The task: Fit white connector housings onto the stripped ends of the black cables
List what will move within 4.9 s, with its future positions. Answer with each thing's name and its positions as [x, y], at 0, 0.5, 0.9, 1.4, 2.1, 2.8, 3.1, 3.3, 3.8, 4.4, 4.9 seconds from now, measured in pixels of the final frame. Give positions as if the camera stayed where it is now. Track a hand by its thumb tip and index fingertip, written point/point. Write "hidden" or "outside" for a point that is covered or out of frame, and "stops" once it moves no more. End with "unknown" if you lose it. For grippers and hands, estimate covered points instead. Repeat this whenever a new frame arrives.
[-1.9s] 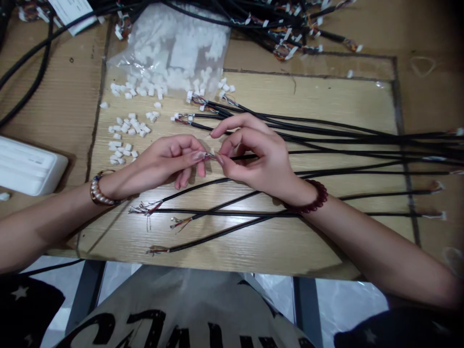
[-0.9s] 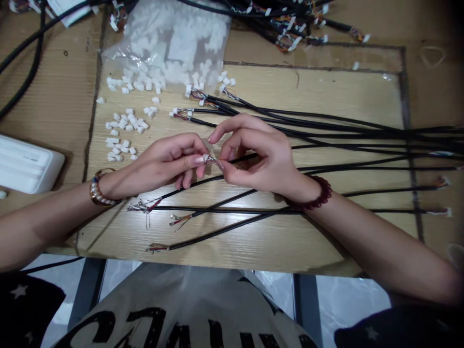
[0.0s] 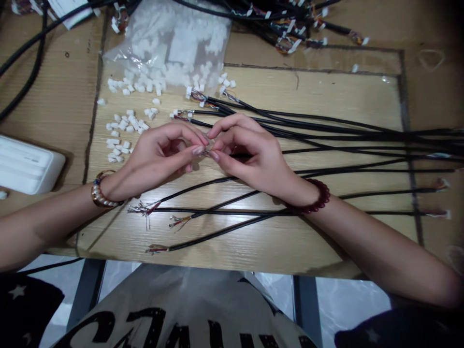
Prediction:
black cable with stripped ends: [323, 148] [323, 151] [320, 150] [319, 153] [316, 152] [314, 151] [313, 150] [313, 150] [312, 151] [318, 152] [320, 153]
small white connector housing: [203, 150] [203, 153] [201, 149] [202, 156] [201, 171] [200, 173] [200, 173] [200, 174] [199, 171] stops
left hand: [214, 148]/[204, 152] [205, 130]/[200, 157] [213, 144]/[201, 164] [221, 155]/[200, 166] [215, 173]/[196, 178] [211, 176]/[196, 180] [210, 177]/[193, 181] [208, 178]/[193, 182] [214, 175]/[198, 178] [216, 172]/[196, 178] [215, 172]/[193, 176]
right hand: [208, 155]/[212, 153] [212, 155]/[219, 156] [213, 158]/[217, 160] [214, 163]/[219, 163] [213, 173]/[215, 174] [211, 173]/[214, 173] [212, 172]/[215, 173] [211, 172]/[213, 174] [208, 173]/[210, 174] [206, 167]/[213, 171] [209, 168]/[212, 168]

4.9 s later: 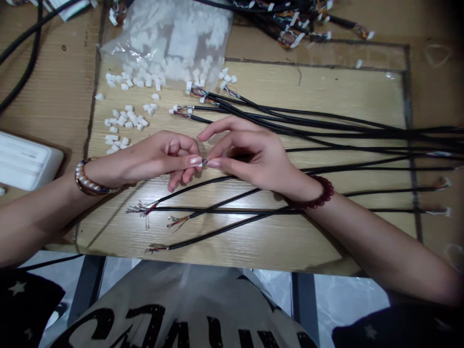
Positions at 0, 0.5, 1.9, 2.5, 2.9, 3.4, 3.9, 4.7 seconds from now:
small white connector housing: [200, 164] [200, 166] [201, 173] [201, 175] [201, 175] [201, 174] [202, 145] hidden
black cable with stripped ends: [304, 170] [304, 170] [304, 170] [304, 170] [304, 170] [304, 170] [304, 170] [328, 172]
left hand: [215, 168]/[193, 173] [211, 170]/[194, 174] [208, 177]/[196, 179] [207, 177]/[196, 181] [212, 181]/[195, 181] [212, 180]/[196, 179] [216, 145]/[195, 159] [152, 125]/[152, 122]
right hand: [209, 164]/[212, 165] [215, 170]/[216, 171] [217, 174]/[219, 180] [214, 178]/[221, 181] [216, 178]/[222, 182] [211, 175]/[216, 178] [218, 142]/[218, 143] [197, 186]/[196, 177]

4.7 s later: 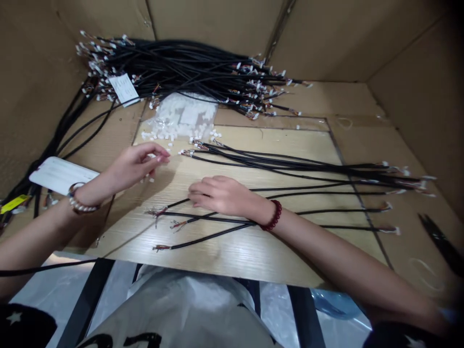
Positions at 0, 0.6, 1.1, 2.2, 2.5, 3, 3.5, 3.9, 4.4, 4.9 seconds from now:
black cable with stripped ends: [276, 189] [295, 185] [287, 180] [281, 167] [283, 169] [285, 170] [283, 171] stops
left hand: [169, 160]/[169, 158] [156, 175]/[158, 177] unknown
right hand: [195, 202]/[194, 196] [218, 185]/[217, 180] [197, 185]/[201, 183] [213, 172]/[215, 177] [212, 176]/[217, 180] [212, 175]/[215, 177] [212, 176]/[213, 179] [214, 173]/[218, 179] stops

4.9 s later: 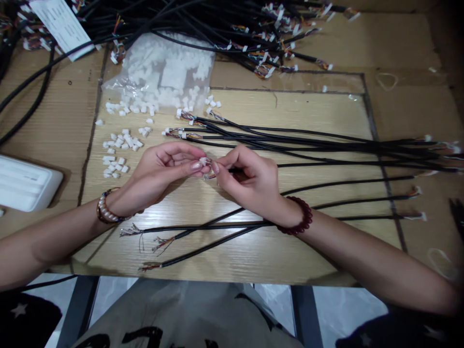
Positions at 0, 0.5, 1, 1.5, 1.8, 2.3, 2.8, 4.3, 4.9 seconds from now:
black cable with stripped ends: [315, 163] [317, 164] [315, 165] [315, 166] [314, 167] [313, 173] [311, 173] [308, 174] [306, 174]
small white connector housing: [203, 161] [203, 165] [204, 164] [202, 167] [201, 167] [201, 168] [200, 166] [201, 171] [198, 161]
left hand: [205, 164]/[206, 155] [205, 167]/[207, 159] [214, 173]/[207, 163] [209, 170]/[203, 173] [215, 169]/[202, 173] [208, 172]/[198, 175] [215, 172]/[200, 172] [213, 173]/[200, 176] [206, 162]/[196, 167]
right hand: [210, 168]/[219, 174] [209, 169]/[215, 175] [208, 167]/[212, 171] [205, 171]/[210, 171] [204, 175]/[209, 170] [206, 173]/[203, 169] [208, 171]/[208, 171] [207, 176]/[208, 177] [207, 163]/[210, 154]

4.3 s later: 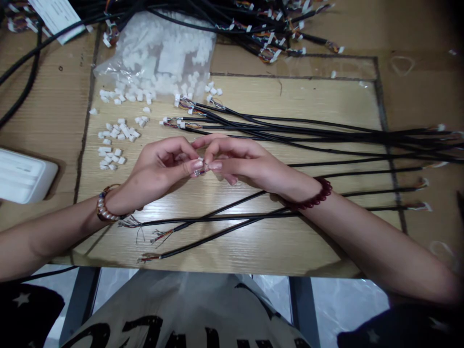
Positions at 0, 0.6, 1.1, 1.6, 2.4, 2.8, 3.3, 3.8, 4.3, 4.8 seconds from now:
black cable with stripped ends: [315, 163] [313, 163] [313, 166] [311, 167] [308, 171] [308, 172] [307, 165] [305, 159] stops
small white connector housing: [200, 161] [198, 151] [200, 152] [201, 153] [199, 152] [200, 152] [200, 155] stops
left hand: [213, 163]/[199, 167] [205, 152]/[195, 157] [208, 151]/[196, 161] [211, 154]/[199, 162] [207, 153]/[198, 157] [209, 155]/[197, 161] [209, 155]/[198, 161] [213, 158]/[197, 164] stops
right hand: [207, 167]/[208, 168] [207, 154]/[210, 144] [206, 164]/[202, 154] [208, 163]/[204, 155] [209, 160]/[206, 160] [208, 161]/[207, 161] [207, 164]/[206, 167] [207, 163]/[208, 163] [206, 163]/[207, 163] [206, 164]/[206, 168]

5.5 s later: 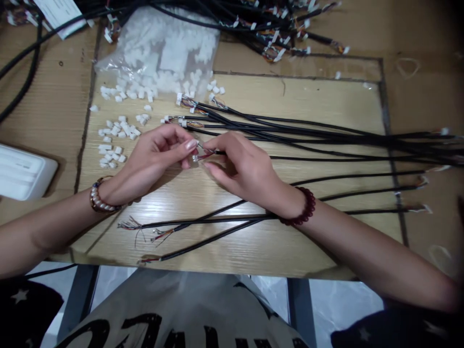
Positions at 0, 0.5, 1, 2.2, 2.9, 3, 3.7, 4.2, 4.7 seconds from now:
small white connector housing: [197, 143] [195, 154] [197, 152] [199, 156] stops
left hand: [203, 143]/[197, 149] [209, 153]/[198, 162] [206, 155]/[201, 157] [209, 159]/[204, 163] [205, 158]/[204, 162] [204, 159]/[203, 164] stops
right hand: [206, 163]/[203, 153] [204, 160]/[208, 160] [207, 156]/[217, 161] [207, 167]/[219, 171] [208, 166]/[215, 171] [208, 167]/[213, 171] [205, 165]/[219, 174] stops

